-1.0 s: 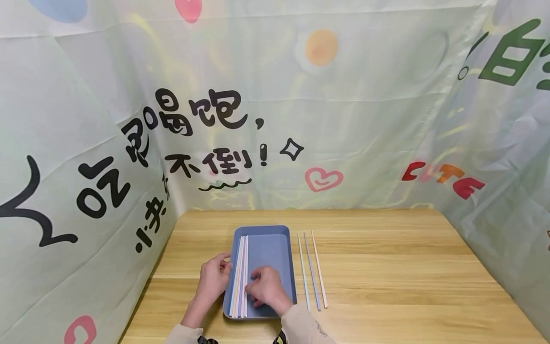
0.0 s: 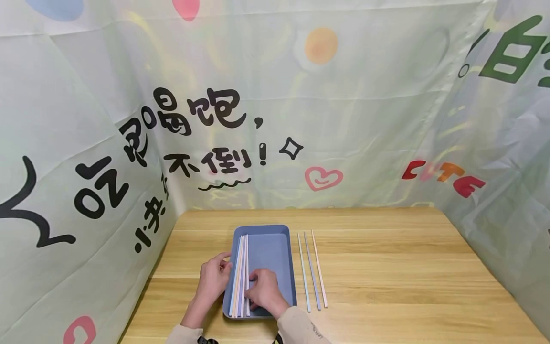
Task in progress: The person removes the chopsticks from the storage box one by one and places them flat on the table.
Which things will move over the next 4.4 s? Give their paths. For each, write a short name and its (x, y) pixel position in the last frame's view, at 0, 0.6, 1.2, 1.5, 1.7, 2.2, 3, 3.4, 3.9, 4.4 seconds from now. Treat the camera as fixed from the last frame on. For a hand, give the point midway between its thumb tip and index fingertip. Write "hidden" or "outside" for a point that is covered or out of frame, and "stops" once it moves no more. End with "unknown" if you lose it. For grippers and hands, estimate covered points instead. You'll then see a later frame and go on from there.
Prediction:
cream chopstick: (247, 274) (249, 274) (256, 271) (263, 264) (273, 257) (301, 251) (322, 261) (324, 264) stops
right hand: (251, 291) (253, 292) (261, 287) (268, 277) (279, 271) (309, 265) (331, 275) (333, 278) (333, 277) (311, 263)

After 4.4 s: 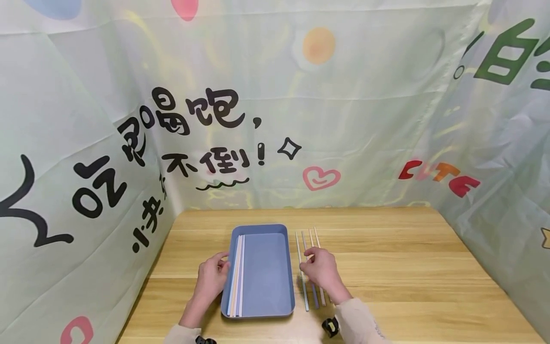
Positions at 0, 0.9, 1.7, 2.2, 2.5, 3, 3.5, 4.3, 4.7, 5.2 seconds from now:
pale pink chopstick: (242, 274) (242, 274) (242, 274) (242, 275) (242, 275) (244, 274) (247, 274) (273, 257) (289, 252) (310, 253)
right hand: (309, 262) (265, 270) (249, 283) (245, 285) (246, 286) (247, 288) (250, 288) (277, 267) (294, 263) (317, 262)

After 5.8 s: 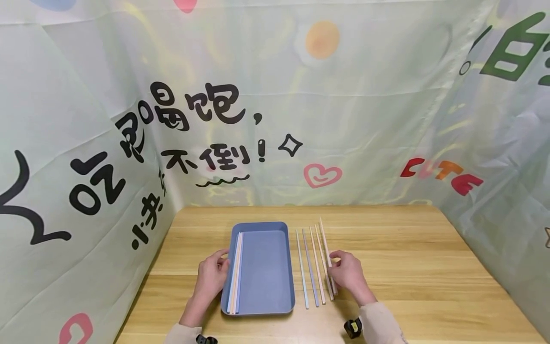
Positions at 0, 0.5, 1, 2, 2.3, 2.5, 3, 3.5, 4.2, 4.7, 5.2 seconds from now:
right hand: (336, 266) (339, 271) (337, 271) (286, 261) (266, 270) (256, 275) (244, 285) (241, 288) (246, 290) (246, 291) (252, 288)

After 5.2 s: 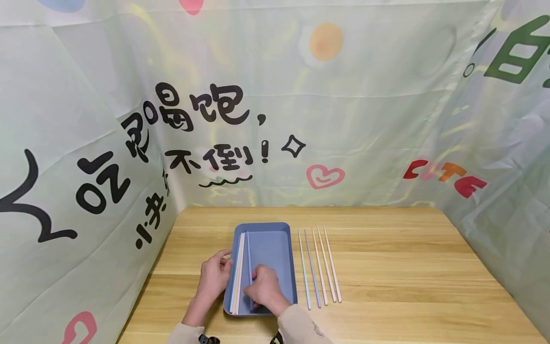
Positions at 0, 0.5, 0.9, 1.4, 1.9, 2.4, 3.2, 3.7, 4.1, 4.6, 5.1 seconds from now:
blue chopstick: (250, 269) (268, 257) (294, 252) (321, 252) (338, 258) (341, 263) stops
right hand: (254, 288) (272, 268) (300, 262) (327, 264) (346, 270) (350, 276) (350, 277) (338, 262) (312, 253) (281, 260) (261, 267)

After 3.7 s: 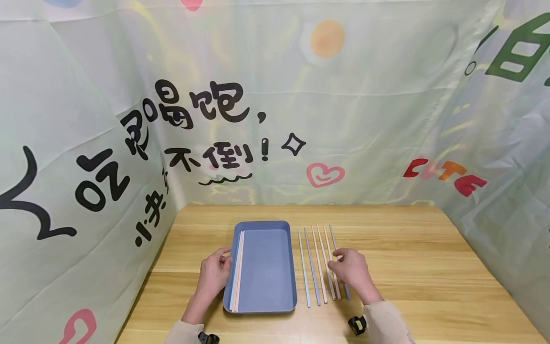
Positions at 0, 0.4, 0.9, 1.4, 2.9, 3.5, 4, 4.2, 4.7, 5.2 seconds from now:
pale pink chopstick: (241, 270) (241, 270) (241, 270) (241, 270) (241, 270) (244, 270) (249, 263) (252, 260) (266, 250) (291, 243)
right hand: (338, 261) (312, 252) (281, 258) (261, 265) (244, 280) (246, 281) (251, 281) (254, 276) (269, 261) (294, 254)

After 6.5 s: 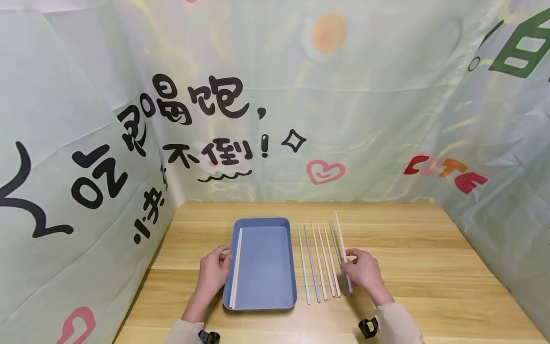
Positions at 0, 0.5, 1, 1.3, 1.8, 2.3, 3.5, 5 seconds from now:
right hand: (350, 260) (360, 268) (360, 268) (359, 269) (355, 265) (324, 257) (258, 269) (241, 282)

